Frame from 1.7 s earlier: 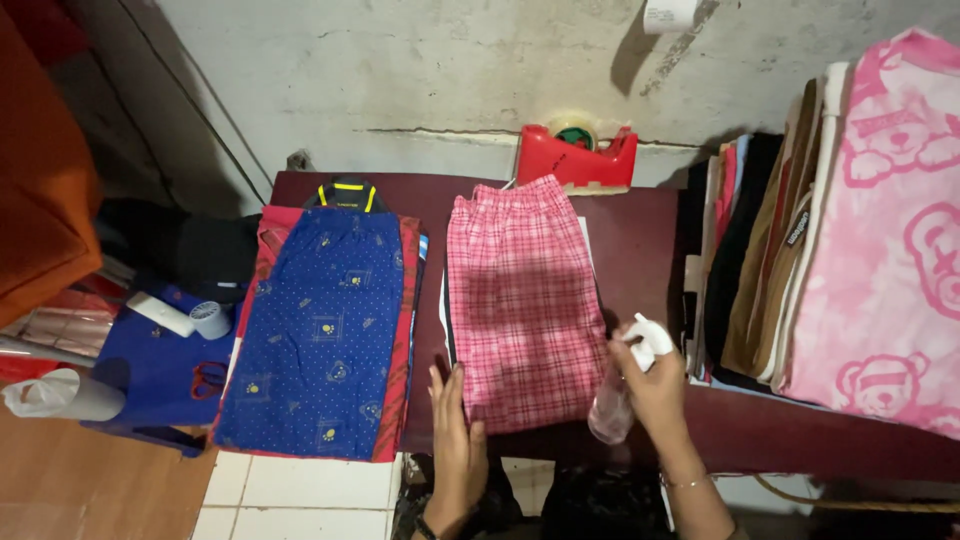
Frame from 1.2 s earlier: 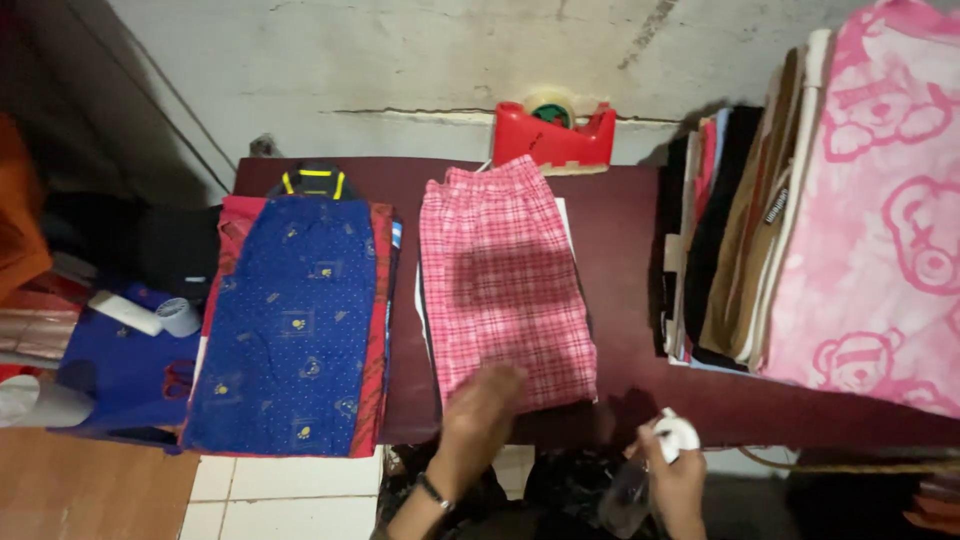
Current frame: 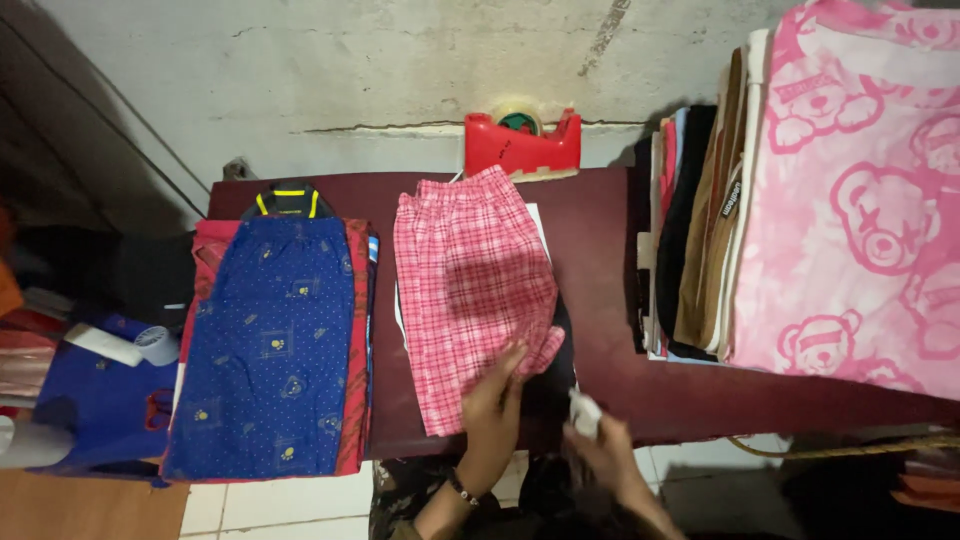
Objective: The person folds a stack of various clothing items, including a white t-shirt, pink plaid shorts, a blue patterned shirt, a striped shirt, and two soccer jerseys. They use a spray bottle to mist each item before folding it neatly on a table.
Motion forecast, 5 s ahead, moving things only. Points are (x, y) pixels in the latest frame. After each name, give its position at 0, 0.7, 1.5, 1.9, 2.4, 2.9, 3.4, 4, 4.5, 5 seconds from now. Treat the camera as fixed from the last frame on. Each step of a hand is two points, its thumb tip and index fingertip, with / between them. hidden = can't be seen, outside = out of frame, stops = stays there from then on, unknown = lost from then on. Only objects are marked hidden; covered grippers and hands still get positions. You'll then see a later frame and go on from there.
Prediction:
clear spray bottle with white trigger: (582, 442) (606, 460) (605, 452) (607, 471) (547, 453) (602, 422) (592, 268) (578, 277) stops
black folded garment: (554, 368) (554, 368) (554, 368) (554, 368) (548, 329) (394, 352) stops
left hand: (522, 372)/(520, 348) (546, 398)/(557, 365) (527, 389)/(533, 353) (541, 396)/(558, 358) (519, 374)/(514, 316) (540, 439)/(529, 365) (443, 411)/(403, 378) (470, 435)/(482, 386) (460, 423)/(478, 386) (370, 464)/(313, 415)
right hand: (575, 424)/(578, 419) (606, 436)/(621, 393) (641, 424)/(636, 374) (624, 441)/(615, 403) (542, 449)/(539, 422) (590, 379)/(583, 359) (563, 231)/(574, 219) (549, 382)/(552, 338) (578, 405)/(551, 367) (582, 419)/(586, 399)

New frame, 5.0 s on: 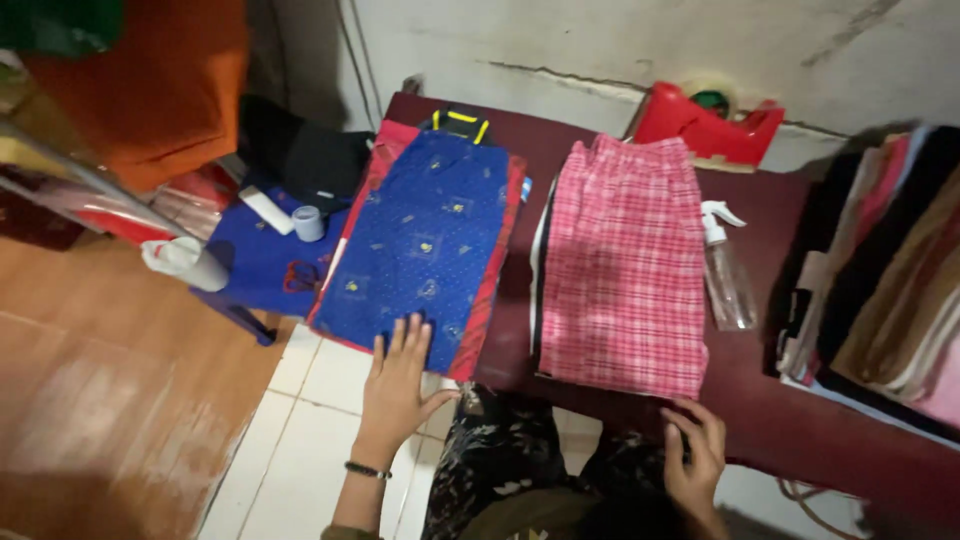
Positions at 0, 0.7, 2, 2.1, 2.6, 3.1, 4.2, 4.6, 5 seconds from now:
blue patterned shorts: (420, 247) (418, 255) (545, 245) (607, 188) (644, 244) (625, 256) (631, 271) stops
red patterned folded garment: (495, 270) (495, 270) (416, 219) (477, 157) (550, 188) (538, 218) (545, 243) stops
left hand: (456, 391)/(420, 329) (440, 372)/(448, 335) (479, 319)/(406, 266) (517, 305)/(495, 249) (566, 311)/(573, 303) (549, 333)/(549, 326) (526, 386)/(542, 363) (544, 392)/(553, 377) (520, 393)/(546, 377)
right hand: (673, 426)/(685, 408) (607, 432)/(598, 421) (591, 229)/(539, 210) (626, 230)/(577, 210) (727, 237)/(670, 214) (712, 336)/(706, 312) (688, 401)/(681, 384) (708, 397)/(707, 386) (686, 415)/(694, 386)

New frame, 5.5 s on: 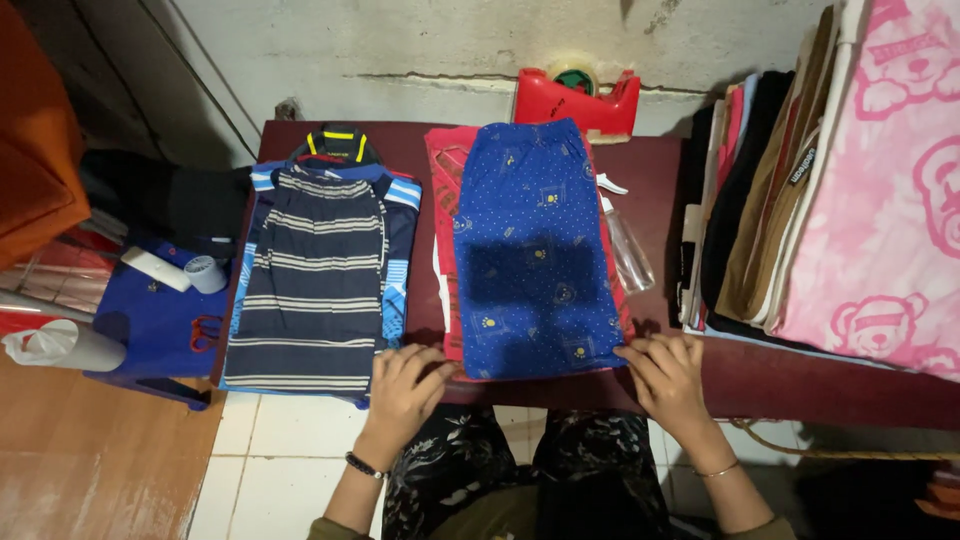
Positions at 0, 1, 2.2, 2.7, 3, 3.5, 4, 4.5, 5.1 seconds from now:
clear spray bottle with white trigger: (626, 246) (631, 241) (666, 445) (646, 459) (594, 431) (613, 415) (632, 440) (649, 427) (583, 426)
blue patterned shorts: (537, 251) (534, 250) (534, 250) (525, 253) (522, 225) (522, 219) (529, 244) (532, 251) (520, 224)
red patterned folded garment: (446, 240) (446, 240) (446, 240) (446, 240) (446, 240) (446, 240) (446, 240) (446, 240) (579, 254)
left hand: (446, 381)/(453, 364) (523, 162)/(524, 121) (486, 251)/(457, 206) (583, 362)/(591, 332) (525, 293)/(528, 279) (520, 286)/(522, 272) (557, 309)/(565, 293) (567, 360)/(596, 323) (529, 291)/(532, 270)
right hand: (629, 362)/(618, 348) (615, 220)/(647, 169) (643, 411)/(648, 400) (653, 433)/(645, 389) (567, 432)/(571, 412) (593, 399)/(600, 383) (610, 423)/(615, 412) (649, 408)/(663, 369) (583, 418)/(587, 360)

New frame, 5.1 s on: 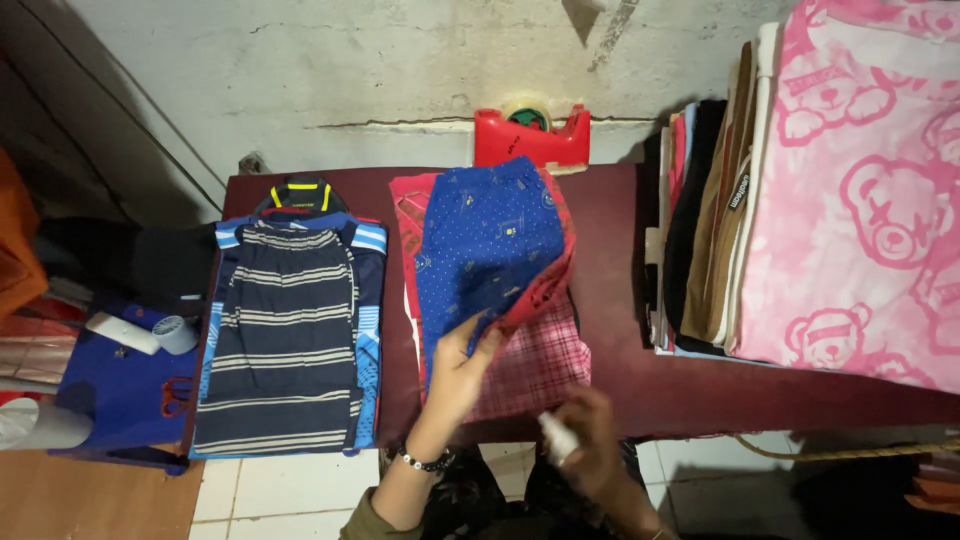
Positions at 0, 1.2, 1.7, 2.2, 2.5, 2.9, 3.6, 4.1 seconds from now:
clear spray bottle with white trigger: (564, 457) (535, 418) (633, 342) (640, 353) stops
blue patterned shorts: (486, 262) (498, 281) stops
red patterned folded garment: (543, 288) (401, 270) stops
light blue soccer jersey: (367, 333) (367, 333) (367, 333) (367, 333) (367, 333) (367, 333) (367, 333) (362, 310)
left hand: (497, 330)/(499, 307) (416, 429)/(368, 391) (500, 390)/(483, 343) (496, 392)/(460, 338) (379, 423)/(311, 382) (345, 439)/(335, 403) (341, 436)/(339, 403) (300, 398)/(295, 385)
right hand: (563, 450)/(565, 388) (529, 393)/(517, 350) (589, 315)/(607, 280) (546, 343)/(564, 297) (602, 352)/(605, 321) (534, 381)/(521, 368) (476, 399)/(459, 392) (433, 428)/(413, 415)

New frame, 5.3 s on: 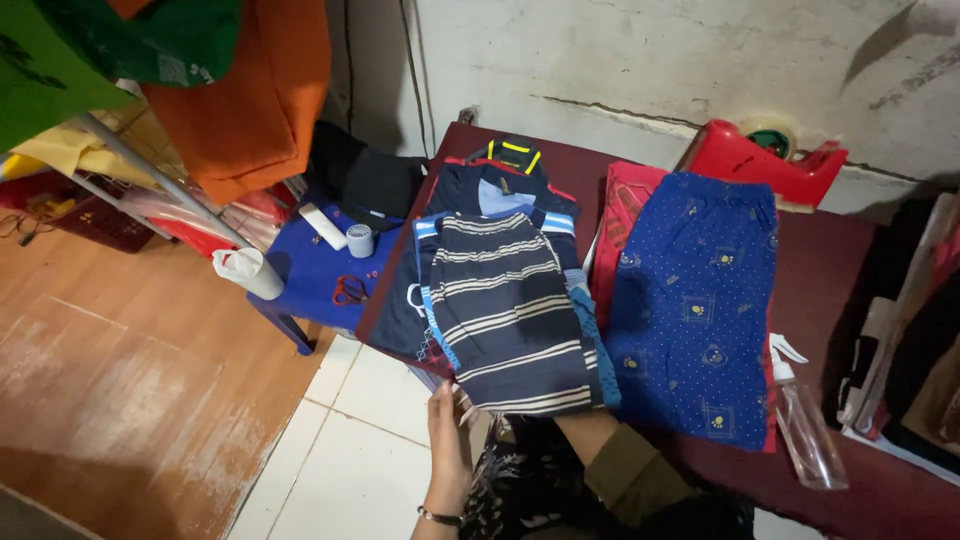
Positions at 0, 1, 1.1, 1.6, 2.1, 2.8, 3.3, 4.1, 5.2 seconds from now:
navy shorts with white stripes: (507, 315) (727, 240) (750, 255) (736, 307) (736, 298) (713, 316) stops
light blue soccer jersey: (579, 300) (890, 251) (893, 270) (852, 315) (861, 320) (838, 348) (855, 353) (685, 367) (685, 367)
left hand: (439, 390)/(442, 383) (613, 353)/(617, 335) (637, 360)/(638, 359) (655, 367)/(663, 370) (647, 341)/(661, 346) (634, 381)/(631, 383) (630, 385)/(605, 366) (677, 487)/(674, 473) (689, 416)/(691, 348)
right hand: (578, 307)/(550, 306) (706, 341)/(675, 334) (731, 343)/(699, 335) (756, 320)/(721, 311) (785, 340)/(747, 329) (778, 422)/(775, 414) (779, 428)/(815, 405) (881, 437)/(870, 427) (804, 381)/(827, 346)

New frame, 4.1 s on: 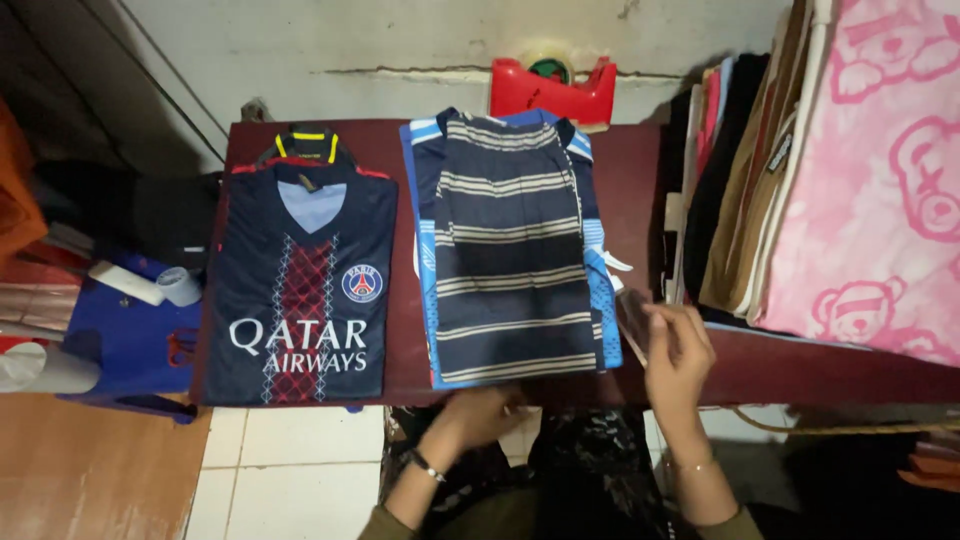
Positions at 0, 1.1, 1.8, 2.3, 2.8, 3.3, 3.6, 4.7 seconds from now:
clear spray bottle with white trigger: (631, 322) (631, 322) (631, 322) (631, 322) (631, 322) (631, 322) (631, 322) (644, 398)
navy shorts with white stripes: (513, 249) (513, 249) (506, 248) (598, 168) (552, 249) (514, 246) (507, 241) (522, 238)
left hand: (530, 411)/(530, 399) (504, 349)/(480, 288) (438, 378)/(459, 341) (453, 189)/(446, 153) (421, 65)/(437, 72) (443, 130)/(438, 135) (439, 217)/(402, 195) (531, 366)/(532, 354)
right hand: (656, 310)/(648, 304) (611, 278)/(620, 240) (596, 362)/(580, 339) (743, 136)/(741, 127) (652, 52)/(651, 62) (559, 146)/(573, 122) (578, 211)/(602, 160) (613, 345)/(613, 336)

